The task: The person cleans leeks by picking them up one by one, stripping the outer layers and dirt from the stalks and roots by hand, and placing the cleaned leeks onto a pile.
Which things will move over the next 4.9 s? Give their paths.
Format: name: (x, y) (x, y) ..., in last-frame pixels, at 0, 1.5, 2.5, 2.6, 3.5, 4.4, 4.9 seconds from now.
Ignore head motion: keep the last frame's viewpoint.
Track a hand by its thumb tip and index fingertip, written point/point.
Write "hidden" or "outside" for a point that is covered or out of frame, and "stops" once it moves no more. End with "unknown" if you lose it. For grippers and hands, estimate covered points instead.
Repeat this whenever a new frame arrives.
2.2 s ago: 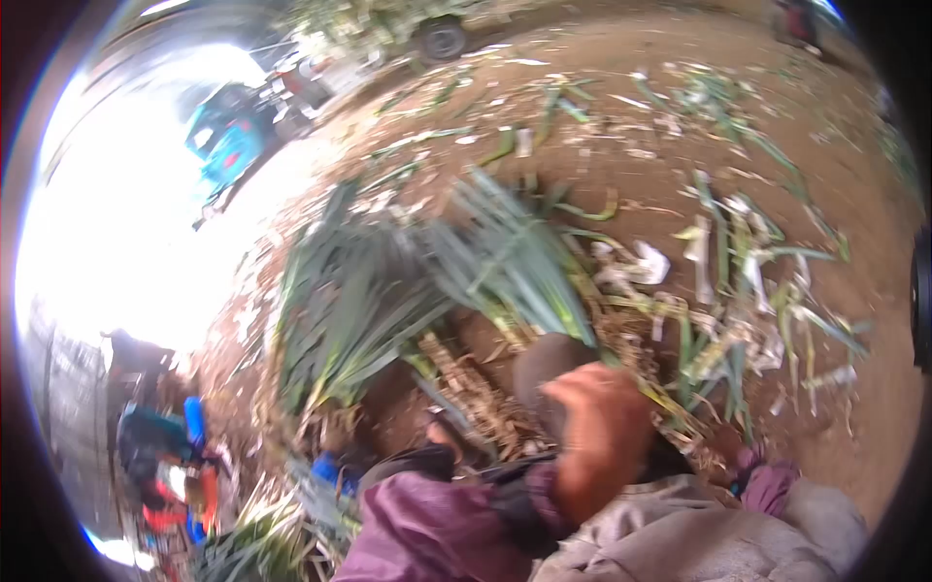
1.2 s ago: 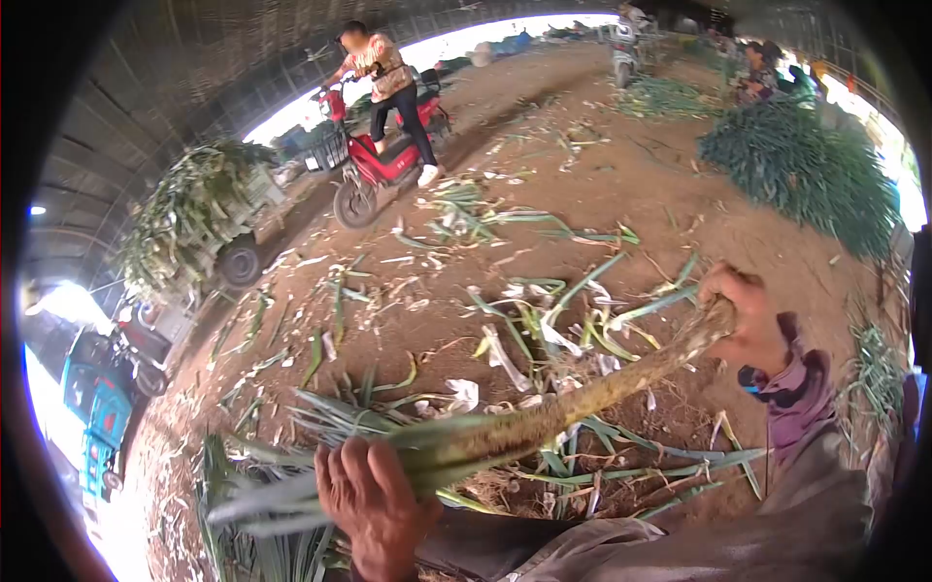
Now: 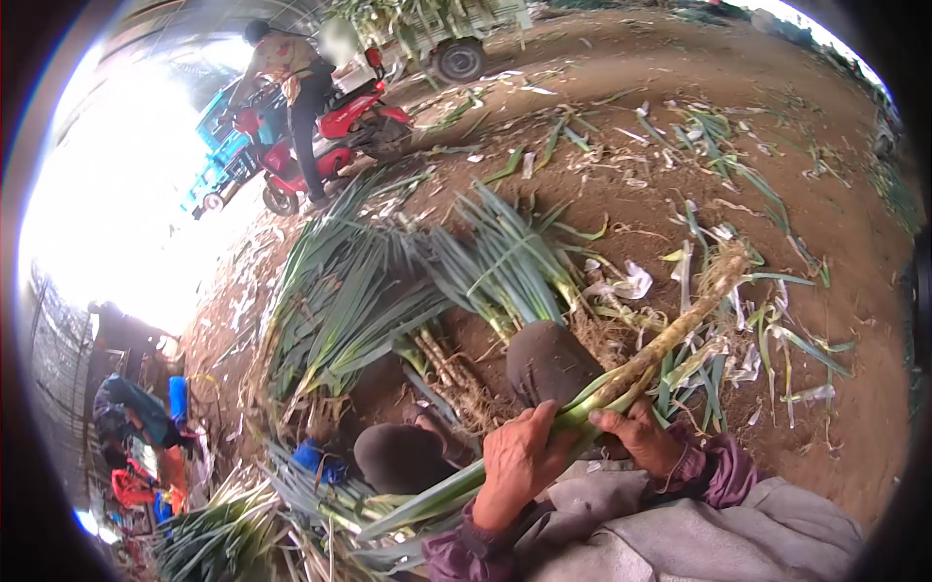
thick leek with long white stalk: (597, 400) (480, 436) (500, 445) (496, 447) (497, 448) (544, 413) (564, 441)
left hand: (576, 433)/(557, 412) (450, 469)/(440, 461) (484, 472)/(467, 444) (482, 472)/(465, 446) (488, 472)/(468, 450) (511, 440)/(504, 434) (492, 485)/(479, 476)
right hand: (596, 416)/(588, 410) (786, 284)/(777, 282) (520, 431)/(531, 423) (515, 440)/(524, 427) (518, 443)/(515, 428) (549, 352)/(559, 353) (716, 206)/(716, 210)

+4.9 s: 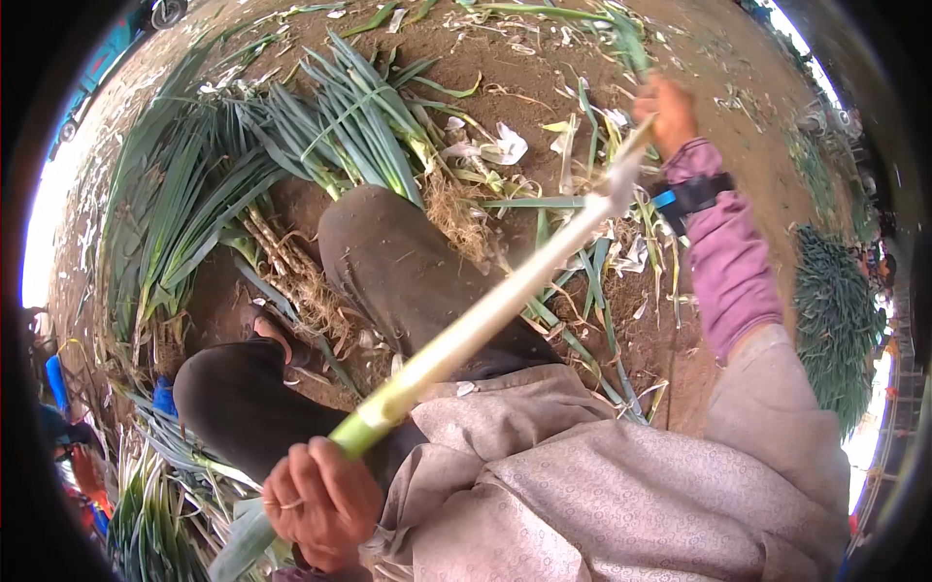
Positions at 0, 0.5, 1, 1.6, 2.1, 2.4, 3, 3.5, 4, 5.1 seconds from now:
thick leek with long white stalk: (430, 364) (361, 342) (382, 333) (389, 320) (437, 328) (451, 306) (403, 317) (387, 383) (400, 405) (403, 416)
left hand: (335, 447)/(313, 439) (355, 464)/(338, 453) (396, 407)/(394, 417) (394, 401)/(401, 416) (424, 440)/(419, 443) (416, 463)/(412, 449) (377, 465)/(369, 449) (334, 444)/(319, 436) (377, 428)/(353, 422) (361, 461)/(350, 451)
right hand: (648, 73)/(647, 76) (554, 183)/(540, 173) (391, 353)/(410, 384) (400, 317)/(424, 327) (530, 136)/(505, 137) (587, 81)/(573, 84) (530, 122)/(508, 170) (556, 148)/(559, 158) (414, 406)/(395, 370) (517, 218)/(510, 240)

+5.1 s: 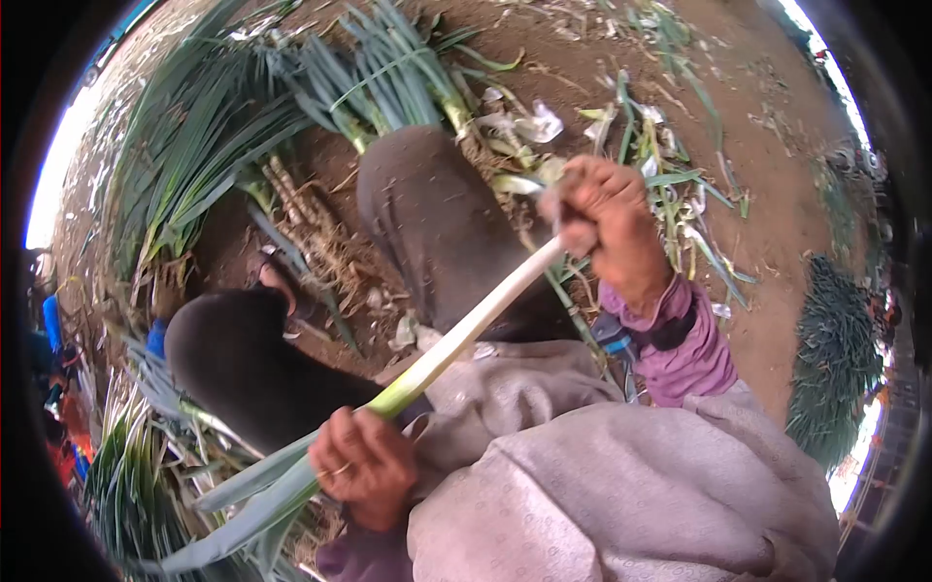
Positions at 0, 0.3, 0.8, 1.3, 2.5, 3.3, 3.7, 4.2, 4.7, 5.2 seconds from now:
thick leek with long white stalk: (422, 372) (403, 328) (394, 329) (385, 337) outside outside outside outside hidden hidden
left hand: (364, 420)/(354, 408) (331, 406)/(318, 388) (350, 379)/(335, 361) (350, 381)/(335, 365) outside outside outside/(346, 581) (357, 581)/outside (311, 554)/(309, 557) (213, 434)/(201, 425)
right hand: (571, 178)/(561, 199) (691, 172)/(688, 177) (421, 335)/(422, 321) (450, 248)/(456, 246) (514, 174)/(515, 167) (575, 277)/(576, 269) (564, 236)/(562, 226) (573, 262)/(573, 253) (561, 290)/(567, 280) (568, 255)/(574, 254)

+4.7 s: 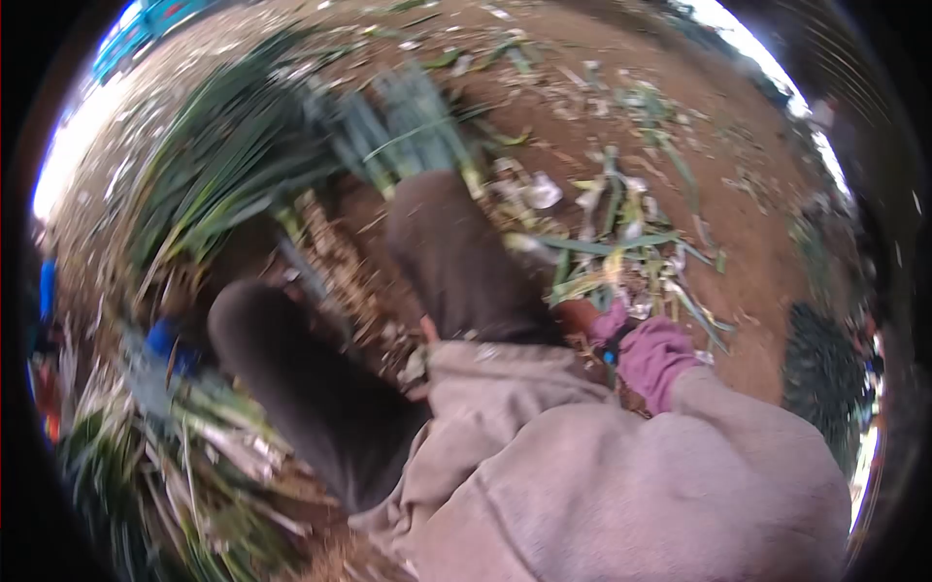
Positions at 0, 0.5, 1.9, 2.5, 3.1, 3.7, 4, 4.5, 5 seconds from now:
slender leek with curved stalk: hidden hidden (670, 211) (690, 111) (517, 110) (467, 145) (551, 175) (596, 191) (618, 201)
left hand: (296, 574)/(292, 579) (247, 382)/(229, 378) (447, 240)/(437, 189) (569, 123)/(565, 96) (487, 158)/(483, 137) (430, 181)/(424, 155) (512, 201)/(512, 177) (543, 254)/(542, 222) (576, 251)/(563, 240)
right hand: (560, 326)/(564, 319) (566, 298)/(570, 298) (748, 135)/(732, 169) (796, 144)/(782, 131) (632, 176)/(624, 197) (679, 256)/(685, 256) (593, 169)/(570, 179) (608, 176)/(592, 181) (623, 199)/(604, 200)

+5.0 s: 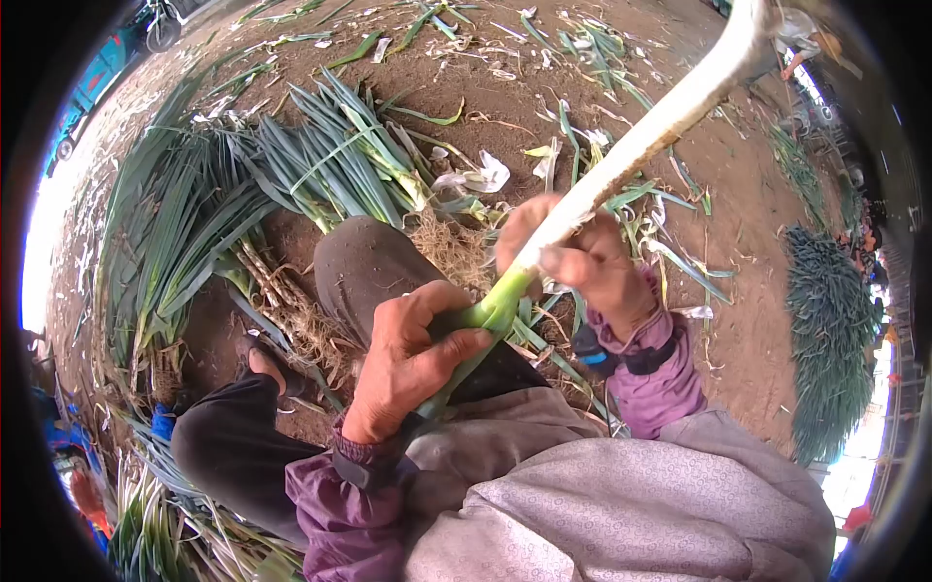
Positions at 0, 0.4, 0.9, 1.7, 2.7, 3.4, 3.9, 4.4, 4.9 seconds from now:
slender leek with curved stalk: (536, 255) (502, 238) (402, 240) (413, 208) (388, 210) (429, 221) (388, 235) (422, 236) (402, 242)
left hand: (487, 337)/(472, 315) (471, 307)/(458, 301) (388, 284)/(398, 297) (409, 303)/(433, 329) (374, 289)/(395, 326) (413, 303)/(418, 323) (379, 295)/(395, 330) (410, 309)/(405, 321) (386, 305)/(376, 325)
right hand: (534, 269)/(511, 264) (468, 286)/(485, 315) (702, 229)/(683, 242) (421, 280)/(431, 286) (517, 169)/(524, 187) (447, 245)/(462, 257) (518, 194)/(527, 193) (433, 246)/(452, 253) (488, 229)/(498, 243)

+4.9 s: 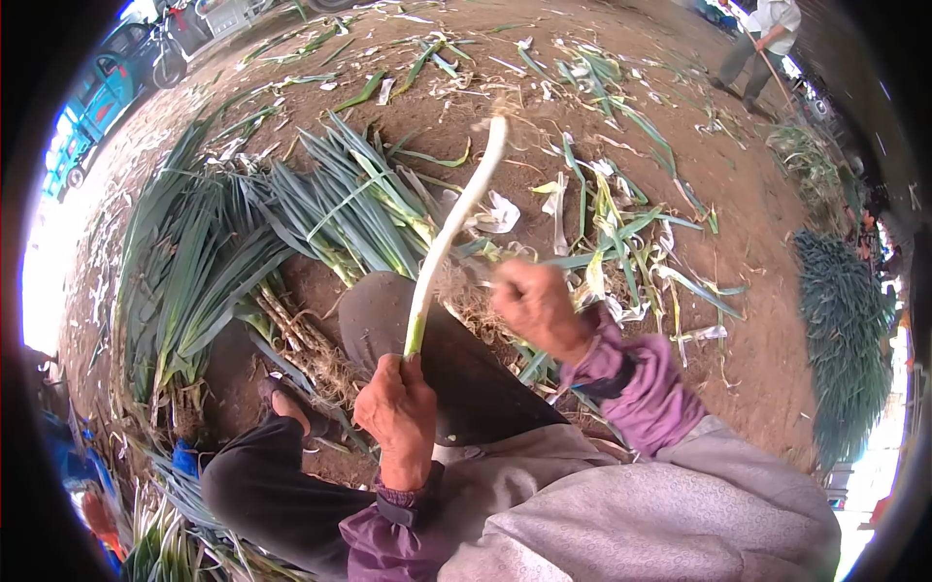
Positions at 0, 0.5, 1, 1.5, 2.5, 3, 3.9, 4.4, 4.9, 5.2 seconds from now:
slender leek with curved stalk: (422, 298) (374, 283) (398, 282) (402, 304) (409, 321) (399, 312) (168, 415) (277, 356) (321, 417) (414, 371)
left hand: (411, 358)/(402, 377) (376, 355)/(383, 376) (389, 352)/(405, 368) (425, 370)/(427, 371) (402, 376)/(404, 394) (396, 385)/(401, 405) (223, 473)/(247, 474) (312, 452)/(320, 459) (390, 466)/(401, 440) (432, 426)/(429, 416)
right hand: (502, 283)/(512, 296) (724, 249)/(725, 255) (530, 295)/(538, 310) (417, 353)/(417, 351) (432, 361)/(425, 360) (395, 373)/(410, 372) (719, 91)/(714, 75) (305, 249)/(342, 161) (330, 470)/(339, 410) (474, 127)/(358, 242)

